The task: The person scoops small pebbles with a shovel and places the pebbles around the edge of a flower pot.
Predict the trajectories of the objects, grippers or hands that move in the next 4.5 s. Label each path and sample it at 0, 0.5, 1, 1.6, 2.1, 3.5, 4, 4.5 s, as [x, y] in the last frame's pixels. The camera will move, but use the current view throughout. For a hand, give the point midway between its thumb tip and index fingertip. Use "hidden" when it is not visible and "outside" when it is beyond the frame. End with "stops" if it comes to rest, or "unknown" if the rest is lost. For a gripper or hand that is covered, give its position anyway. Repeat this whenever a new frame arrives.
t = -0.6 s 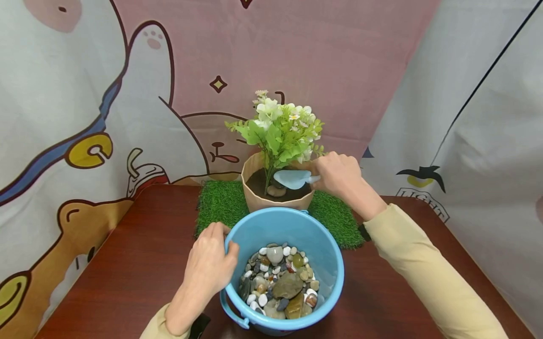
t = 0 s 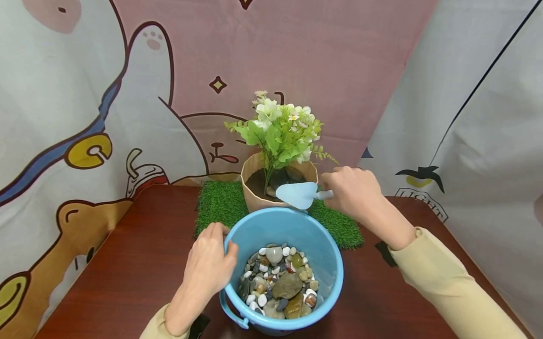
light blue plastic shovel: [305, 195] [297, 220] [291, 244] [278, 257] [270, 261] [271, 265] [271, 271] [274, 269]
right hand: [336, 195] [325, 215] [314, 234] [295, 245] [286, 252] [289, 254] [290, 260] [293, 260]

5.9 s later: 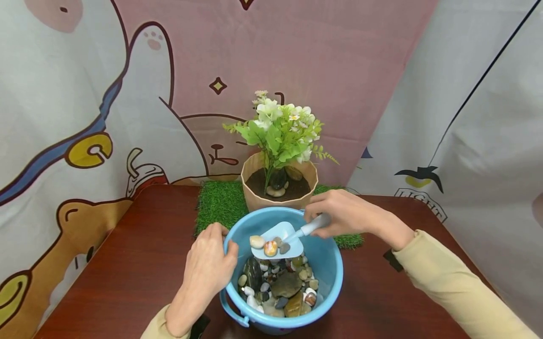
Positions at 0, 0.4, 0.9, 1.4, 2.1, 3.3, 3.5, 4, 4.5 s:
light blue plastic shovel: [289, 237] [297, 221] [311, 203] [322, 188] [325, 178] [320, 166] [321, 167] [322, 173] [314, 196]
cream, orange and gray pebbles: [270, 246] [277, 226] [290, 204] [303, 187] [308, 178] [291, 186] stops
right hand: [318, 231] [326, 218] [339, 204] [350, 191] [346, 181] [352, 159] [353, 161] [342, 176] [346, 194]

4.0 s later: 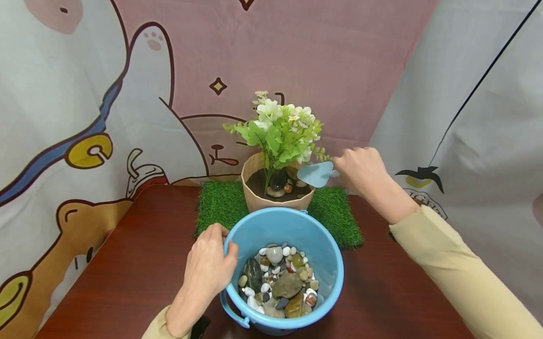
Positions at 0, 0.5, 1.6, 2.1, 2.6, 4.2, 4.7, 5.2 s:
light blue plastic shovel: [322, 173] [314, 196] [287, 250] [279, 261] [272, 266] [298, 230] [317, 204] [325, 192]
large dark oval stone: [253, 274] [253, 274] [253, 274] [253, 274] [249, 276] [271, 232] [291, 201] [302, 185]
right hand: [342, 176] [346, 194] [317, 242] [304, 252] [293, 255] [327, 228] [345, 206] [353, 196]

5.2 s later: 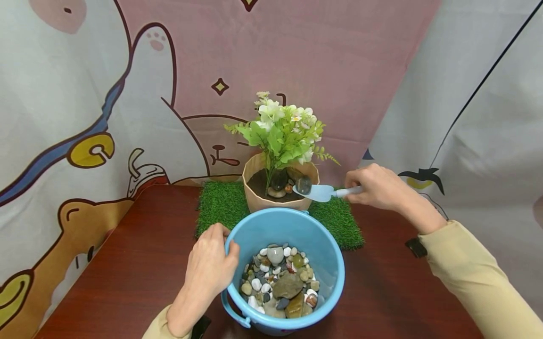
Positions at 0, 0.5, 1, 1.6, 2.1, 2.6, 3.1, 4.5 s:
light blue plastic shovel: [327, 193] [328, 187] [333, 180] [331, 187] [316, 214] [297, 244] [285, 261] [269, 264]
right hand: [354, 197] [353, 190] [359, 184] [361, 189] [351, 212] [327, 234] [306, 246] [284, 250]

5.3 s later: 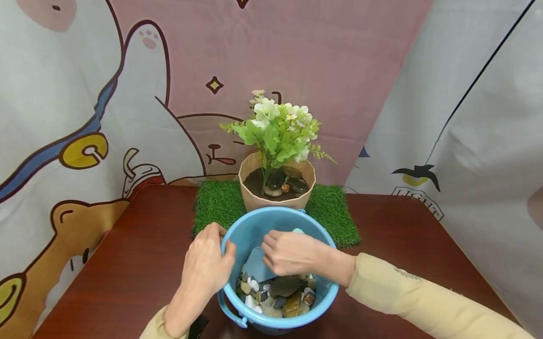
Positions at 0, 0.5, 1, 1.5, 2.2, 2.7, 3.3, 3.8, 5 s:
light blue plastic shovel: [260, 263] [259, 266] [263, 266] [266, 271] [267, 266] [270, 261] [278, 250] [292, 234] [325, 196]
scoopful of small mixed pebbles: hidden hidden hidden [254, 285] [252, 282] [253, 275] [257, 262] [269, 243] [301, 196]
right hand: [278, 257] [275, 255] [280, 253] [284, 257] [288, 254] [295, 248] [306, 240] [322, 228] [355, 196]

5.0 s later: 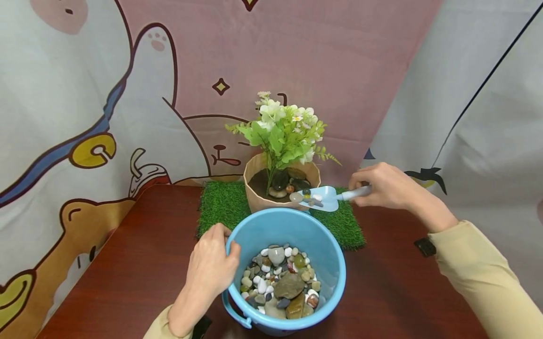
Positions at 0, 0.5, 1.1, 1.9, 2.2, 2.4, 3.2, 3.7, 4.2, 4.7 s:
light blue plastic shovel: [330, 198] [335, 189] [332, 183] [330, 174] [327, 179] [323, 184] [292, 241] [278, 261] [269, 266] [272, 267]
scoopful of small mixed pebbles: [306, 197] [309, 190] [318, 186] [275, 195] stops
right hand: [360, 198] [363, 190] [362, 183] [355, 170] [349, 178] [352, 181] [317, 227] [297, 248] [286, 261] [290, 257]

